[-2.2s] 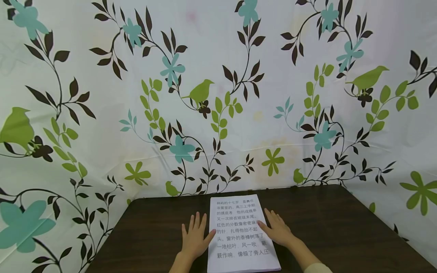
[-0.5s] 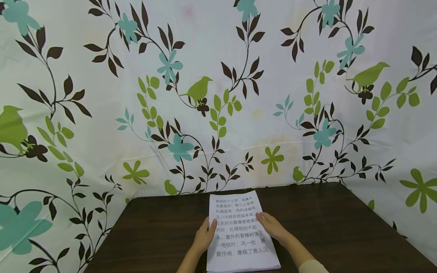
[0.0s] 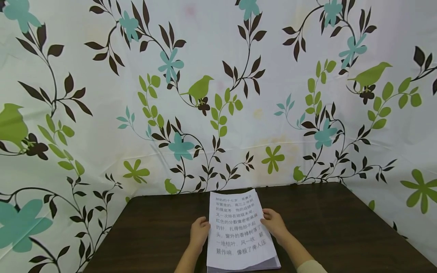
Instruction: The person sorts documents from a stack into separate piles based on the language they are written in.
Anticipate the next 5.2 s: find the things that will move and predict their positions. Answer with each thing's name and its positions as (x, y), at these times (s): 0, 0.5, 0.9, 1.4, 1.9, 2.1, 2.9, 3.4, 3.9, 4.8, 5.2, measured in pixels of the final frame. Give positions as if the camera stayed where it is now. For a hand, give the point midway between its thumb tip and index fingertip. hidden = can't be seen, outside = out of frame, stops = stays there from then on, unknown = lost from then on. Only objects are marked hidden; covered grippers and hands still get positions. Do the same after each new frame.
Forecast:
white sheet with Chinese text: (237, 225) (238, 228) (236, 227) (231, 223) (221, 220) (215, 219) (188, 219) (175, 222) (170, 228) (171, 232) (170, 233)
left hand: (205, 224) (208, 231) (207, 232) (200, 229) (189, 226) (183, 224) (153, 224) (139, 228) (134, 233) (135, 239) (131, 237)
right hand: (262, 219) (263, 226) (262, 227) (258, 222) (247, 219) (241, 218) (216, 217) (203, 223) (197, 228) (198, 238) (197, 237)

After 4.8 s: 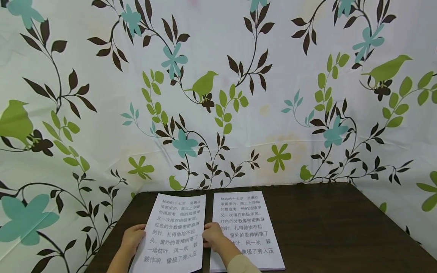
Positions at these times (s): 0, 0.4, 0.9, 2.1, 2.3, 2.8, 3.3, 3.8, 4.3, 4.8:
left hand: (139, 235) (135, 232) (129, 228) (160, 212) (166, 210) (180, 207) (195, 209) (205, 215) (208, 219) (210, 220)
right hand: (201, 236) (200, 235) (204, 232) (240, 205) (245, 204) (257, 204) (266, 208) (270, 214) (270, 218) (271, 218)

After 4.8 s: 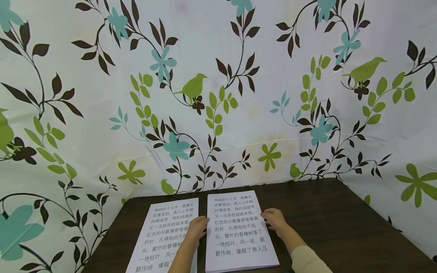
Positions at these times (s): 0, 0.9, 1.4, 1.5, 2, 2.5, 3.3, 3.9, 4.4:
white sheet with Chinese text: (236, 225) (236, 224) (235, 224) (235, 224) (235, 223) (235, 220) (229, 216) (217, 215) (202, 218)
left hand: (204, 222) (203, 220) (205, 229) (206, 229) (206, 230) (205, 229) (199, 226) (185, 225) (168, 227)
right hand: (263, 217) (261, 212) (261, 220) (260, 222) (260, 225) (260, 223) (255, 217) (242, 216) (228, 216)

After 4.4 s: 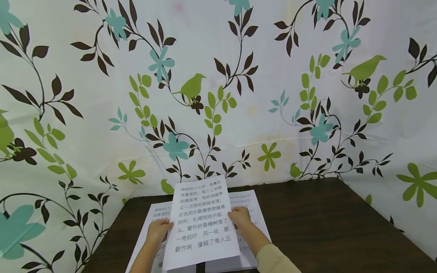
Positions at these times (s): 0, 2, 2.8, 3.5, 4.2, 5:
white sheet with Chinese text: (201, 218) (166, 233) stops
right hand: (227, 216) (191, 238) (188, 243) (191, 243) (196, 240) (215, 229)

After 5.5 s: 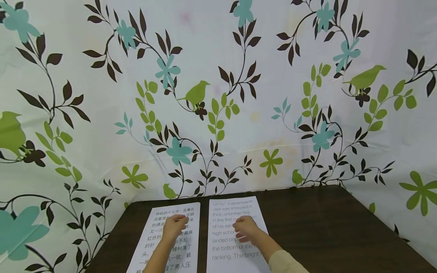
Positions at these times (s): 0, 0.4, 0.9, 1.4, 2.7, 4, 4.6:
white sheet with English text: (238, 231) (238, 231) (238, 231) (238, 231) (238, 229) (244, 222) (258, 215)
left hand: (183, 220) (195, 222) (204, 228) (208, 231) (207, 223) (213, 235) (227, 225)
right hand: (233, 228) (246, 223) (263, 225) (265, 230) (264, 227) (273, 232) (288, 225)

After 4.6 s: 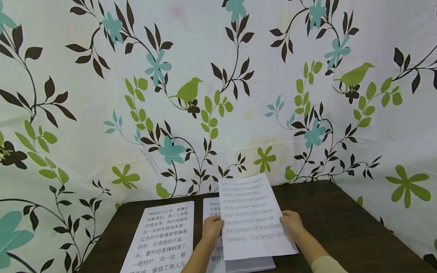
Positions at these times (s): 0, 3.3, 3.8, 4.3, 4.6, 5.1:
white sheet with English text: (252, 212) (301, 226) stops
left hand: (222, 223) (272, 235) (274, 232) (263, 222) (251, 217) (228, 212)

